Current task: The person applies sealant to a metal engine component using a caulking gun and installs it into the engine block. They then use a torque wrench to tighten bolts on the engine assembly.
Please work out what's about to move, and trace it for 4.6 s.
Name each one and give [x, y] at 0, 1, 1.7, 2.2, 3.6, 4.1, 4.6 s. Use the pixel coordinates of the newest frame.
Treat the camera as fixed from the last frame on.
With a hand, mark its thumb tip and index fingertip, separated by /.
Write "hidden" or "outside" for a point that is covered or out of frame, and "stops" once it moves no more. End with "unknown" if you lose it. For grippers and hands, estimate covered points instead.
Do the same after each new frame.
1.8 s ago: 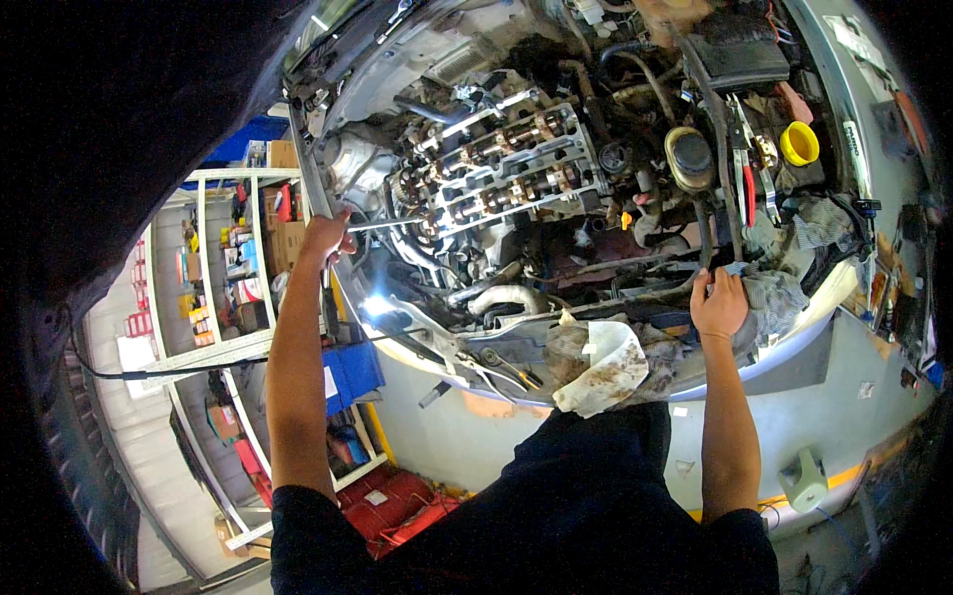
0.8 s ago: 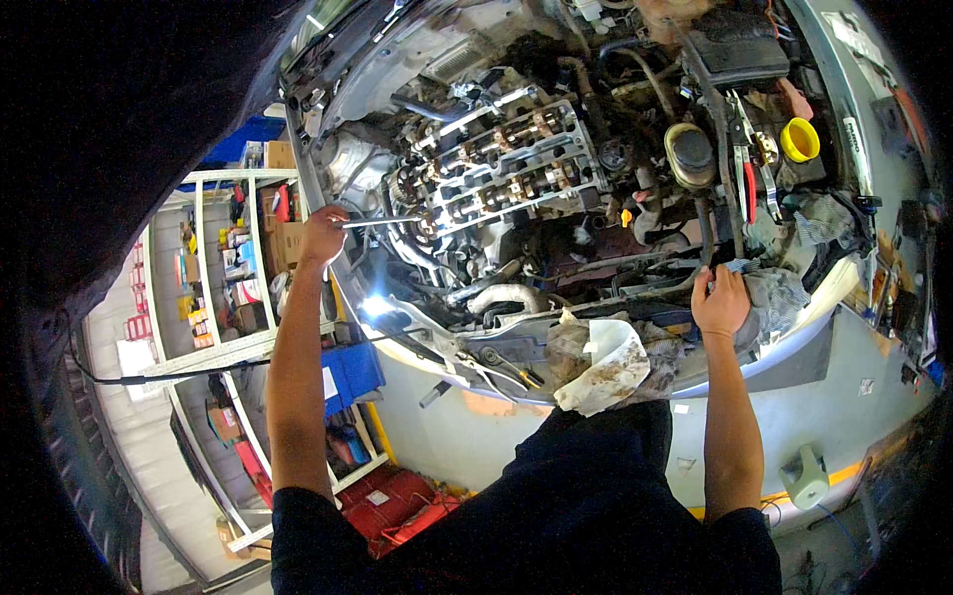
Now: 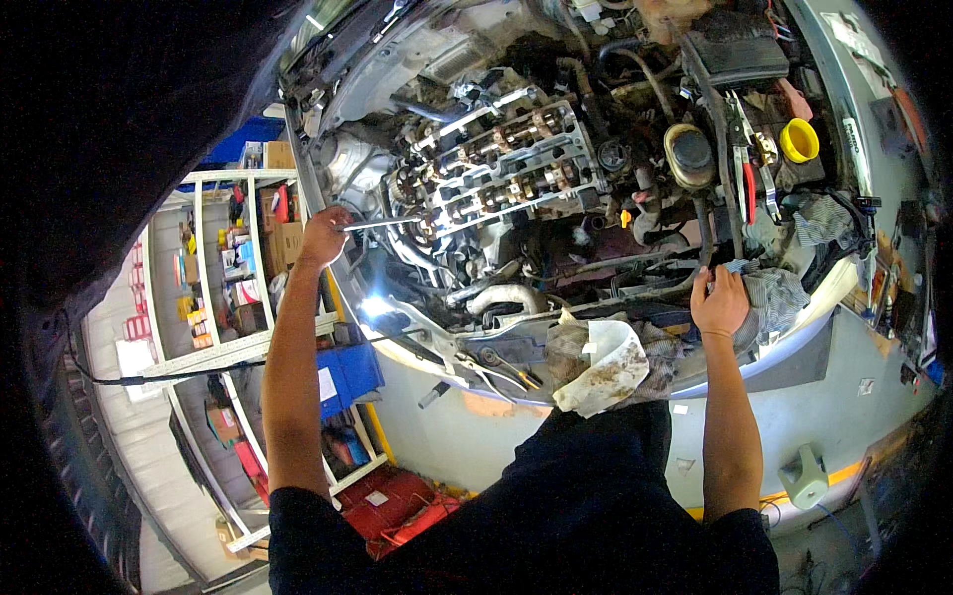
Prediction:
ratchet wrench with black grip: [326, 286] [328, 292] [340, 287] [330, 292] [343, 245] [370, 213] [356, 188]
left hand: [352, 232]/[344, 221] [354, 224]/[348, 236] [354, 224]/[343, 231] [360, 223]/[356, 234] [335, 208]/[335, 214] [326, 209]/[340, 204] [345, 199]/[355, 198]
right hand: [706, 269]/[713, 281] [707, 269]/[714, 282] [707, 268]/[714, 282] [709, 269]/[716, 284] [713, 267]/[719, 277] [387, 226]/[381, 204] [356, 193]/[364, 159]

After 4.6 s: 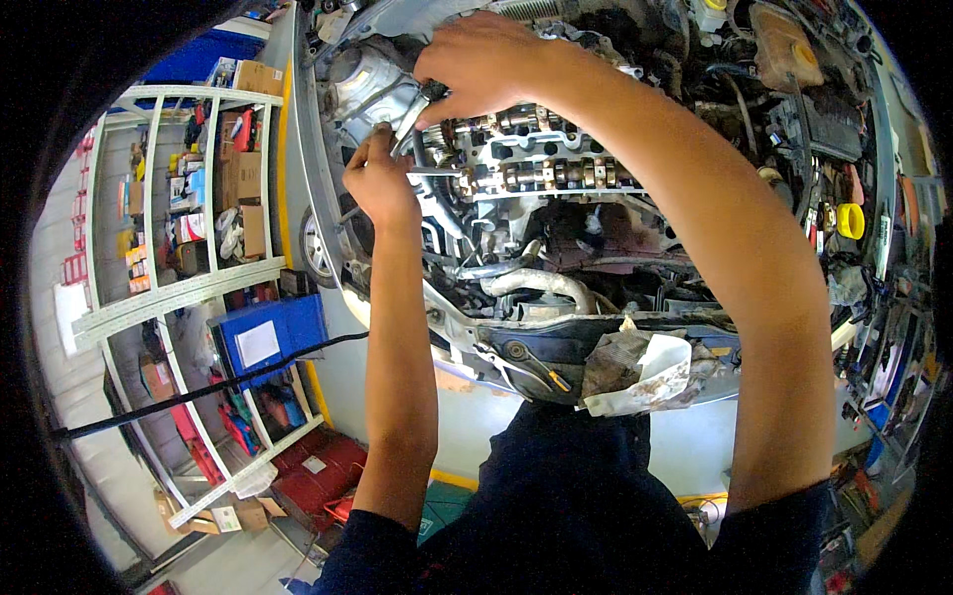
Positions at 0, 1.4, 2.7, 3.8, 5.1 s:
long steel socket extension bar: [430, 171] [432, 168] [436, 185] hidden [434, 194]
ratchet wrench with black grip: [411, 116] [404, 116] [431, 136] [439, 188] [420, 138]
left hand: [383, 129]/[394, 130] [383, 136]/[389, 131] [387, 146]/[394, 146] [397, 159]/[405, 162] [388, 161]/[402, 167]
right hand: [425, 124]/[443, 80] [415, 120]/[421, 77] [437, 149]/[454, 122] [488, 208]/[486, 194] [431, 153]/[442, 116]

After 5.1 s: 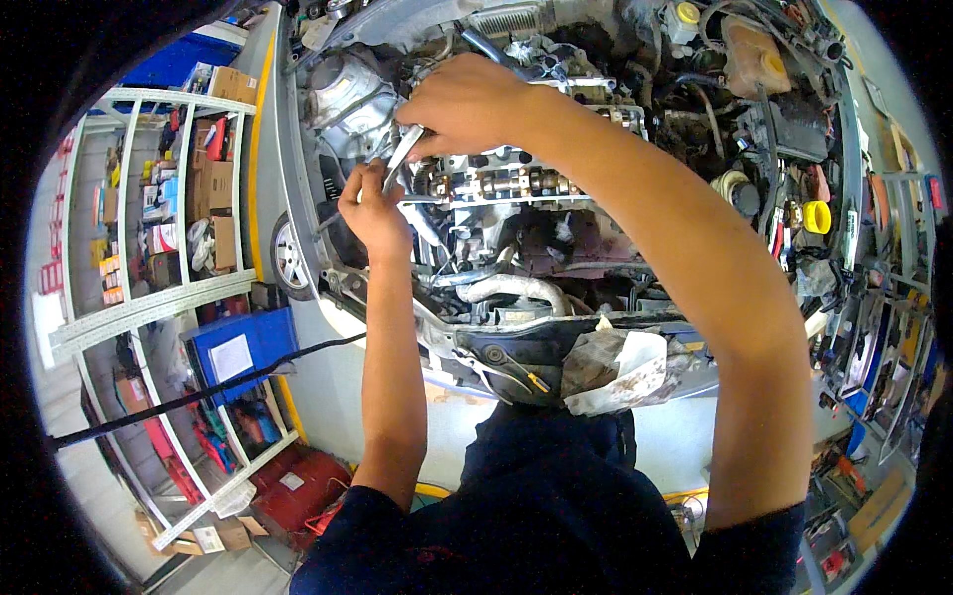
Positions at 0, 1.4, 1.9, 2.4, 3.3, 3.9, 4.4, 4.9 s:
long steel socket extension bar: [418, 199] [416, 196] [432, 172] [449, 145] [561, 352] [693, 418] [693, 423] [645, 370]
ratchet wrench with black grip: [407, 144] [413, 149] [418, 192] [397, 146] [466, 390] [610, 355] [633, 338] [625, 343]
left hand: [373, 166]/[386, 173] [375, 159]/[380, 158] [391, 144]/[393, 142] [430, 144]/[417, 142] [518, 339]/[531, 319] [625, 365]/[634, 344] [636, 358]/[652, 339] [631, 367]/[607, 360]
right hand: [418, 159]/[430, 123] [429, 162]/[434, 123] [438, 240]/[467, 217] [538, 270]/[559, 245] [580, 370]/[579, 341] [690, 421]/[689, 405] [697, 414]/[692, 400] [656, 380]/[661, 367]

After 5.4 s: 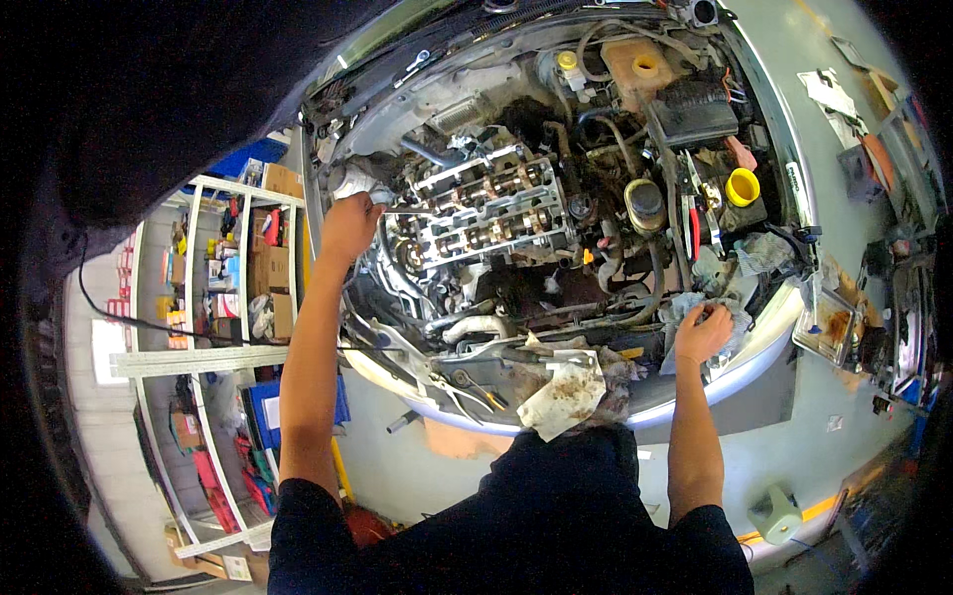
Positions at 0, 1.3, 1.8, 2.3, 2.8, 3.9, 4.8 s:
long steel socket extension bar: [399, 213] [425, 197] [428, 197] [430, 194] [431, 194] [417, 202] [419, 185]
left hand: [382, 208]/[367, 214] [400, 191]/[389, 191] [408, 189]/[395, 191] [414, 185]/[404, 187] [412, 184]/[403, 183] [391, 193]/[376, 195] [400, 170]/[383, 177]

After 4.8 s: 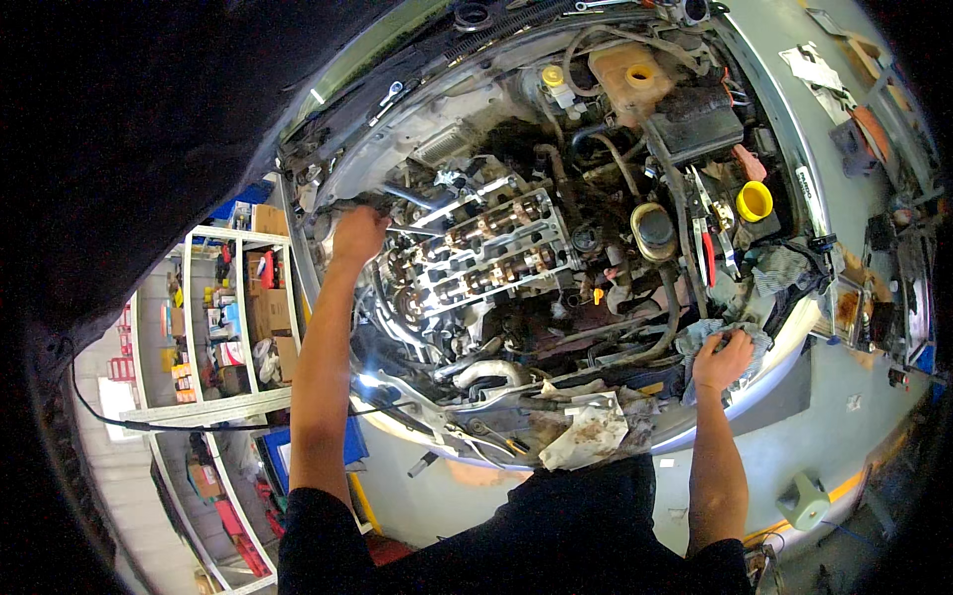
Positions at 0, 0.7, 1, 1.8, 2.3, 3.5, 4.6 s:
left hand: [390, 217]/[373, 226] [400, 211]/[391, 201] [376, 224]/[371, 210] [393, 214]/[390, 209] [386, 215]/[372, 219] stops
right hand: [723, 334]/[730, 335] [715, 336]/[725, 338] [703, 339]/[712, 339] [722, 334]/[732, 335] stops

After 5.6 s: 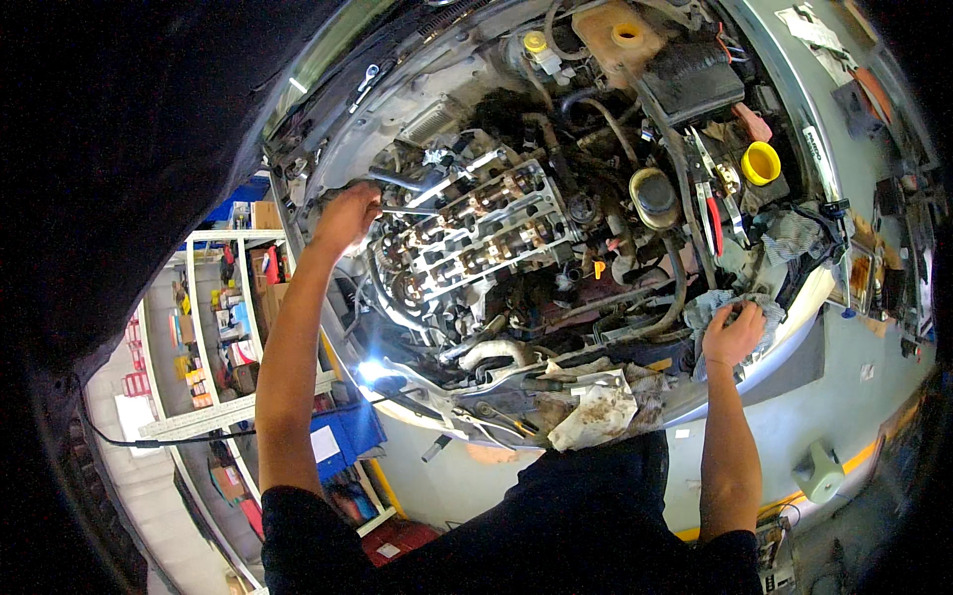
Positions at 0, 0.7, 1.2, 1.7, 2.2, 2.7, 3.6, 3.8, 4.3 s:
long steel socket extension bar: [402, 211] [402, 213] [405, 214] [430, 196] [430, 193] [442, 192] stops
left hand: [379, 211]/[374, 201] [369, 216]/[372, 205] [381, 209]/[363, 218] [402, 194]/[385, 206] [401, 189]/[389, 204] [417, 181]/[401, 179] [413, 181]/[407, 182] [413, 188]/[405, 186] [421, 179]/[412, 178]

